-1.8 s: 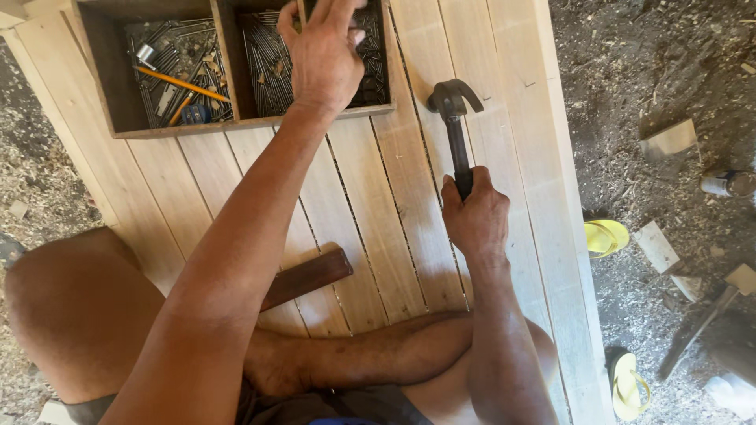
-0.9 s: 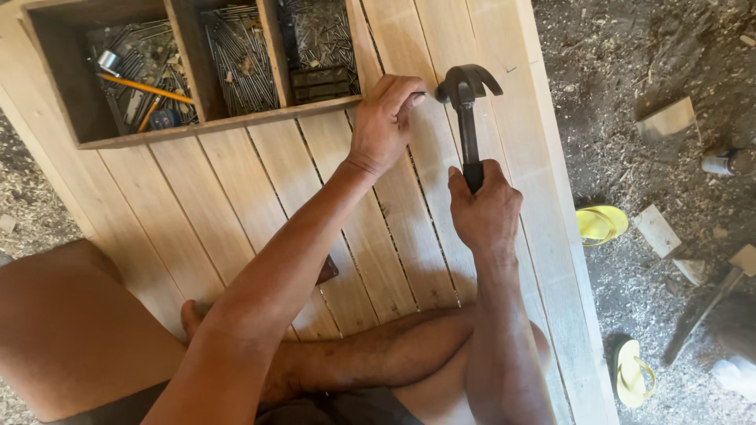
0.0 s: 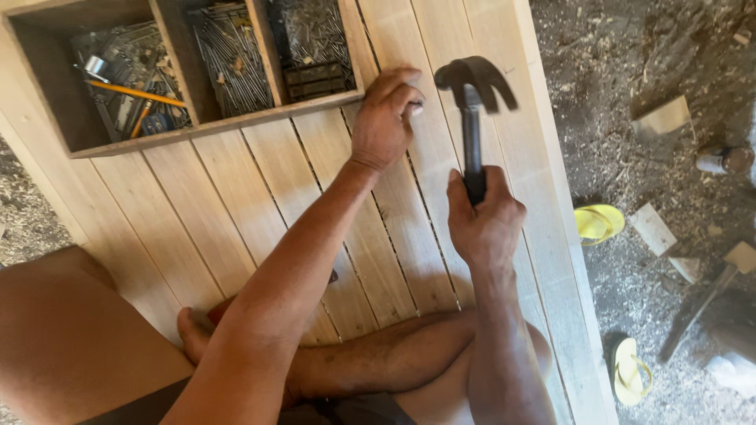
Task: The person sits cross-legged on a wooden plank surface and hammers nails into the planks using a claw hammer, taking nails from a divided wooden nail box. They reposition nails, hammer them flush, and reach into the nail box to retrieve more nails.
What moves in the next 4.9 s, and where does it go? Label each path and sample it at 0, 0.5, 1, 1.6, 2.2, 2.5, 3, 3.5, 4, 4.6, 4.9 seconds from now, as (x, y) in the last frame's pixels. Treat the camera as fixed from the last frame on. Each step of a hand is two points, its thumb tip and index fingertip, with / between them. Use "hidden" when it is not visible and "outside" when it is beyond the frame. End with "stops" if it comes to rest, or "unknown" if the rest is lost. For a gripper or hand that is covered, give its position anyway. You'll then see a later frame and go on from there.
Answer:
black claw hammer: (471, 116) (454, 129) (449, 132) (462, 126) (397, 135) (397, 135) (397, 131) (418, 129) (434, 125) (418, 144) (421, 144)
small steel nail: hidden hidden hidden hidden hidden hidden hidden (338, 129) (361, 113) (375, 123) (375, 123)
left hand: (414, 100)/(418, 101) (404, 103)/(421, 97) (406, 102)/(420, 95) (400, 113)/(418, 97) (327, 42)/(330, 57) (329, 35)/(332, 44) outside (335, 131)/(334, 112) (363, 115)/(363, 104) (372, 119)/(376, 120) (375, 115)/(378, 115)
right hand: (454, 173)/(469, 188) (451, 179)/(466, 192) (446, 185)/(462, 196) (453, 180)/(468, 188) (403, 182)/(422, 188) (405, 182)/(424, 188) (404, 180)/(423, 186) (417, 182)/(434, 192) (426, 184)/(442, 195) (417, 194)/(431, 203) (422, 198)/(438, 206)

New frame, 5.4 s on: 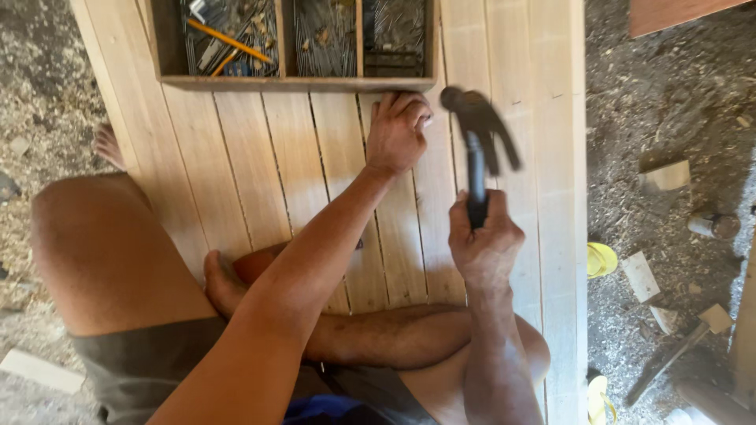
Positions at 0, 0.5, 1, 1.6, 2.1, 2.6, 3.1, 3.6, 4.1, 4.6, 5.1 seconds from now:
black claw hammer: (475, 146) (455, 141) (452, 135) (453, 131) (459, 135) (426, 138) (434, 141) (423, 150) (431, 147) (421, 152) (421, 152)
small steel nail: hidden hidden hidden hidden (359, 123) (382, 116) (387, 122) stops
left hand: (422, 115)/(427, 117) (416, 104)/(423, 91) (402, 36)/(413, 21) outside (365, 122)/(363, 110) (385, 111)/(383, 112) (390, 114)/(390, 114) (387, 116)/(390, 116) (389, 119)/(390, 118) (384, 125)/(391, 110) unknown
right hand: (463, 196)/(475, 205) (450, 188)/(462, 196) (448, 183)/(460, 193) (447, 178)/(461, 186) (449, 189)/(460, 202) (426, 189)/(440, 198) (435, 190)/(445, 200) (428, 197)/(442, 206) stops

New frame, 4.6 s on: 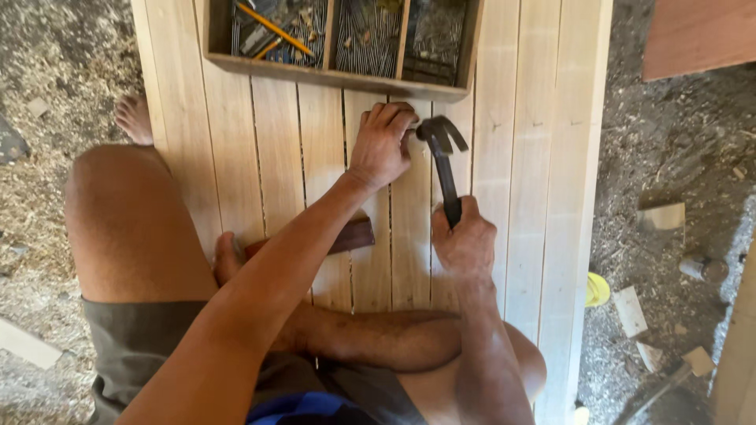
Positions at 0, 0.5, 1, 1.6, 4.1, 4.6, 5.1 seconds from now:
black claw hammer: (442, 161) (442, 160) (441, 155) (418, 154) (402, 170) (406, 161) (409, 162)
small steel nail: hidden hidden hidden hidden hidden (324, 94) (325, 127)
right hand: (442, 206)/(453, 215) (444, 205)/(455, 215) (444, 202)/(454, 211) (423, 200)/(433, 209) (414, 211)/(430, 212) (420, 206)/(433, 207) (408, 198)/(425, 225)

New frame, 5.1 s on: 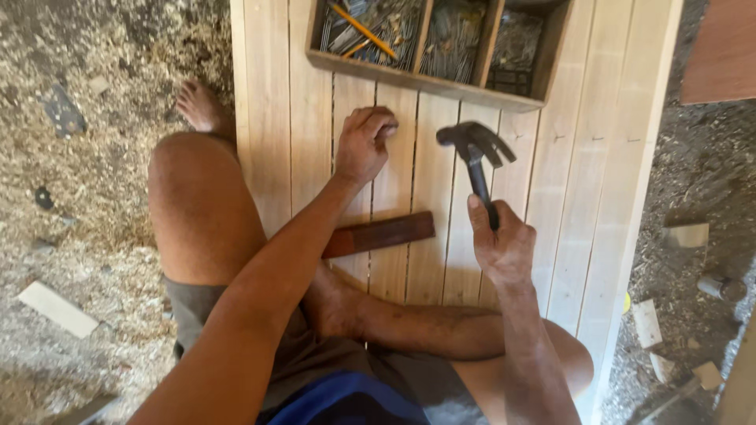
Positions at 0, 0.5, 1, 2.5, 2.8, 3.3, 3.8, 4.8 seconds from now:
black claw hammer: (474, 165) (421, 157) (421, 158) (435, 176) (444, 174) (433, 165) (393, 151) (411, 163)
small steel nail: hidden hidden hidden hidden (348, 107) (358, 125) stops
right hand: (471, 199)/(482, 226) (422, 184)/(437, 205) (425, 188)/(438, 207) (434, 200)/(451, 216) (441, 198)/(457, 215) (431, 198)/(439, 223) (388, 189)/(402, 213) (408, 195)/(422, 217)

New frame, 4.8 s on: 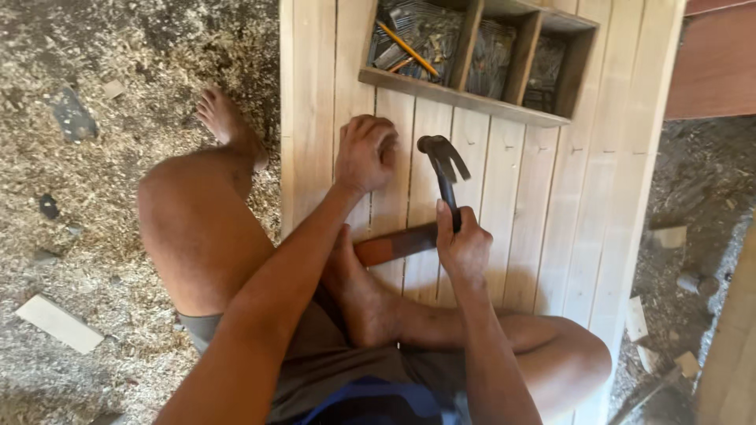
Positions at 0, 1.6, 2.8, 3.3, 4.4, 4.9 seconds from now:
black claw hammer: (443, 175) (436, 184) (396, 154) (387, 161) (438, 202) (426, 206)
left hand: (392, 143)/(395, 133) (540, 68)/(543, 67) (350, 136)/(356, 132) (351, 137)/(357, 129) (532, 100)/(534, 93) unknown
right hand: (441, 205)/(453, 226) (434, 208)/(448, 226) (395, 193)/(408, 214) (388, 195)/(403, 212) (436, 222)/(451, 238) (427, 225)/(440, 242)

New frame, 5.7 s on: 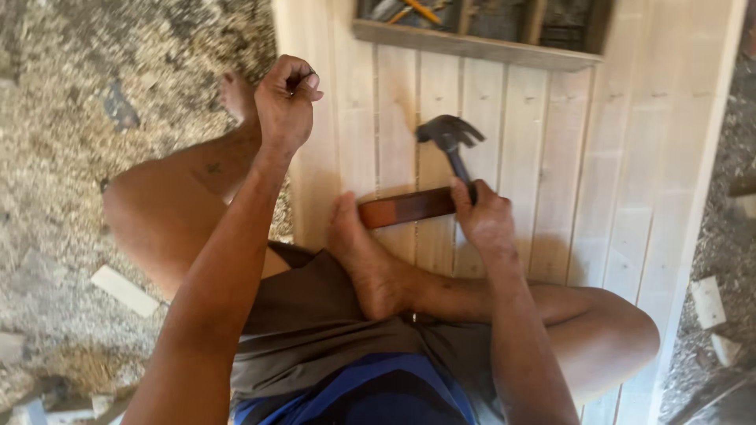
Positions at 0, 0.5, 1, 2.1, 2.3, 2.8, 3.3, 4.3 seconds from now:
black claw hammer: (454, 153) (401, 150) (365, 102) (355, 121) (379, 99) (368, 103) (358, 125) (518, 154)
dark reddish-brown wooden block: (416, 205) (416, 205) (416, 205) (416, 205) (416, 205) (416, 205) (416, 205) (438, 161)
small steel nail: (310, 90) (315, 98) (319, 102) (317, 103) hidden hidden hidden hidden
left hand: (320, 73)/(318, 71) (316, 96)/(317, 88) (318, 104)/(322, 97) (299, 110)/(300, 69) (300, 110)/(299, 69) (308, 111)/(304, 65) (305, 104)/(301, 67) (450, 152)/(442, 125)
right hand: (455, 181)/(468, 199) (405, 182)/(425, 198) (362, 149)/(389, 169) (366, 148)/(389, 159) (374, 150)/(395, 163) (368, 149)/(391, 160) (364, 159)/(391, 170) (510, 194)/(523, 213)

